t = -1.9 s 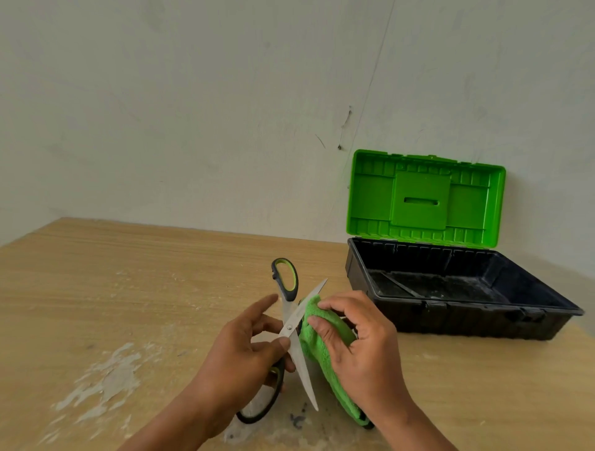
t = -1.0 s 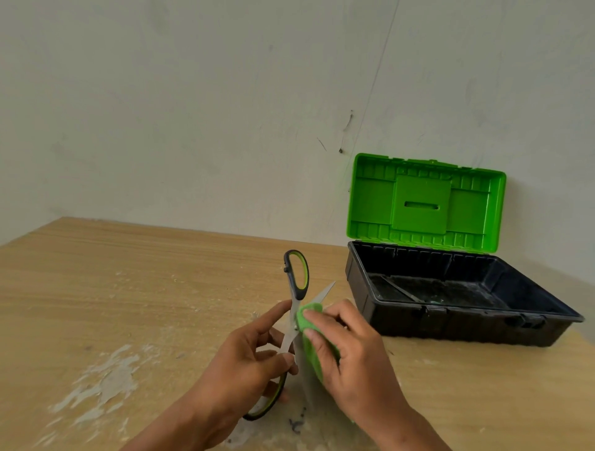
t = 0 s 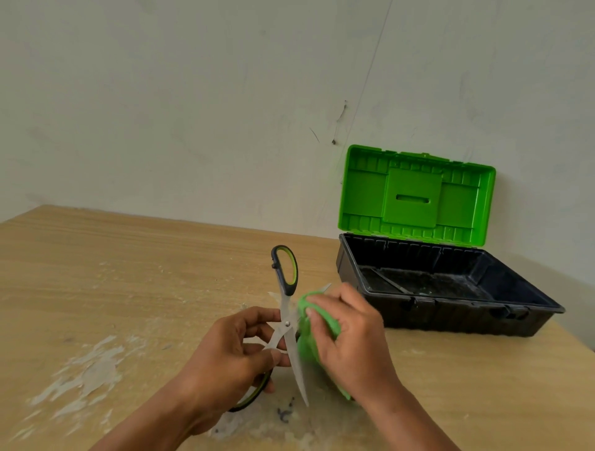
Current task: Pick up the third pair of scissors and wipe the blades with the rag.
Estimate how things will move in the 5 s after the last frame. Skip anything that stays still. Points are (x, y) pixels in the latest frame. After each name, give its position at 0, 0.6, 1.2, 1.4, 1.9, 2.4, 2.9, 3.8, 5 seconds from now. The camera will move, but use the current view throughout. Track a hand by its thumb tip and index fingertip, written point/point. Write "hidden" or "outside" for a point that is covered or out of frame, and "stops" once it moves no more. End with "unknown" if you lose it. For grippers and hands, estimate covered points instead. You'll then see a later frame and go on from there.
black and lime-green handled scissors: (286, 325) (285, 325) (281, 320) (280, 321) (279, 323) (281, 323) (281, 323) (284, 338) (283, 332)
green rag with black trim: (313, 334) (318, 329) (316, 325) (307, 337) (303, 333) (312, 332) (309, 349) (304, 341) (294, 371)
left hand: (280, 359)/(290, 324) (278, 358)/(289, 323) (272, 352)/(286, 316) (274, 358)/(292, 328) (270, 359)/(295, 333) (273, 358)/(296, 333) (272, 356)/(283, 322) (274, 359)/(296, 324) (275, 377)/(300, 331)
right hand: (311, 307)/(309, 294) (322, 296)/(318, 284) (318, 293)/(315, 280) (304, 311)/(299, 297) (302, 313)/(294, 300) (317, 302)/(313, 290) (302, 311)/(293, 298) (291, 322)/(284, 316) (277, 348)/(268, 347)

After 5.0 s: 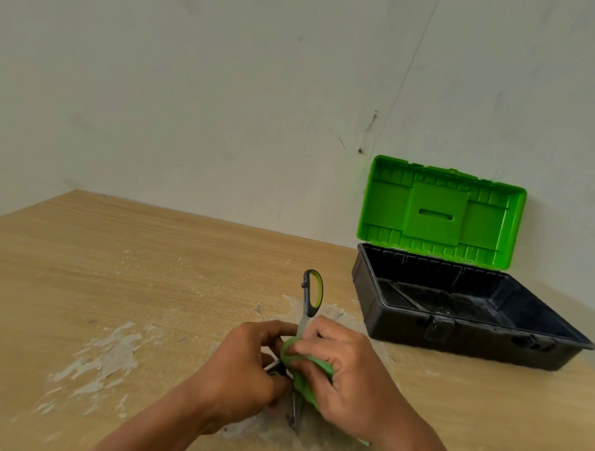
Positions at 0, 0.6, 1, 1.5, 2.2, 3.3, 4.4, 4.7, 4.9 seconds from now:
black and lime-green handled scissors: (298, 337) (282, 322) (280, 305) (292, 316) (288, 323) (292, 320) (294, 324) stops
green rag with black trim: (307, 377) (305, 373) (314, 385) (312, 364) (311, 386) (313, 390) (307, 398) (309, 399) (307, 408)
left hand: (287, 380)/(316, 337) (274, 333)/(287, 312) (267, 321)/(279, 296) (280, 333)/(293, 307) (276, 333)/(294, 313) (280, 337)/(290, 319) (278, 340)/(294, 329) (278, 342)/(298, 334) (280, 341)/(298, 333)
right hand: (292, 352)/(282, 349) (294, 342)/(280, 329) (304, 368)/(287, 367) (302, 335)/(292, 324) (294, 352)/(281, 345) (296, 354)/(283, 343) (293, 351)/(282, 339) (292, 350)/(282, 337) (291, 358)/(279, 347)

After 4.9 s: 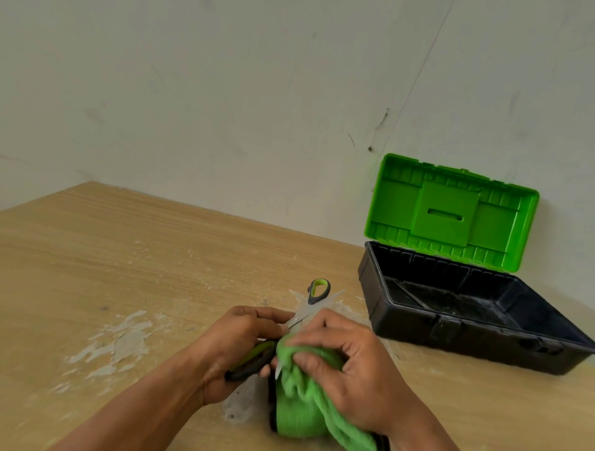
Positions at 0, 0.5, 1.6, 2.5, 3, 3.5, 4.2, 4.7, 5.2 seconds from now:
black and lime-green handled scissors: (299, 319) (303, 314) (295, 311) (294, 312) (281, 286) (281, 278) (265, 271) (300, 258) (347, 242)
green rag with black trim: (311, 399) (309, 405) (305, 410) (308, 399) (353, 366) (359, 392) stops
left hand: (285, 334)/(303, 327) (287, 332)/(303, 320) (283, 329)/(297, 318) (279, 319)/(291, 301) (268, 300)/(276, 279) (270, 296)/(272, 281) (273, 291)/(266, 277) (230, 256)/(230, 246) (310, 315)/(300, 279)
right hand: (296, 350)/(285, 338) (294, 361)/(284, 350) (292, 360)/(280, 349) (291, 350)/(280, 338) (351, 316)/(346, 296) (341, 310)/(344, 303) (287, 335)/(282, 325) (319, 328)/(316, 307) (343, 313)/(340, 295)

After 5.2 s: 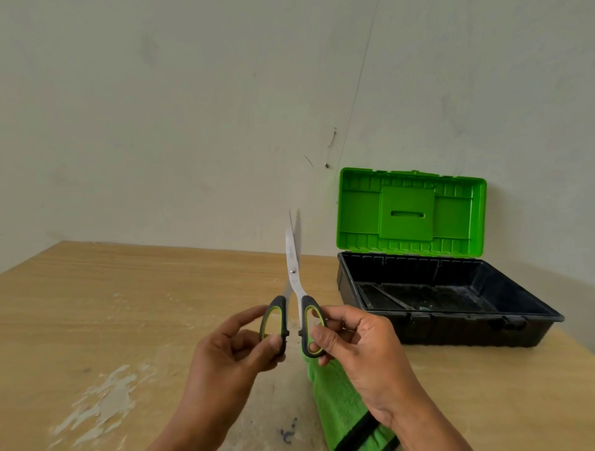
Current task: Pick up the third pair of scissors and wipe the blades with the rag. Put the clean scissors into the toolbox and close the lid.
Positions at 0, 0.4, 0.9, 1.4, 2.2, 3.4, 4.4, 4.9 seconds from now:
black and lime-green handled scissors: (294, 273) (309, 266) (402, 233) (437, 246) (435, 289) (440, 289) (440, 289) hidden
green toolbox lid: (411, 213) (411, 213) (411, 213) (411, 213) (411, 213) (407, 213) (451, 243) (452, 265)
left hand: (282, 342)/(270, 308) (306, 336)/(297, 307) (397, 291)/(386, 266) (410, 270)/(397, 242) (397, 278)/(397, 258) (385, 282)/(380, 252) (385, 243)/(367, 223) (386, 288)/(375, 250)
right hand: (311, 334)/(308, 316) (325, 319)/(323, 306) (384, 242)/(391, 242) (426, 249)/(431, 249) (440, 296)/(436, 292) (410, 184)/(419, 165) (512, 261)/(518, 242) (541, 294)/(555, 272)

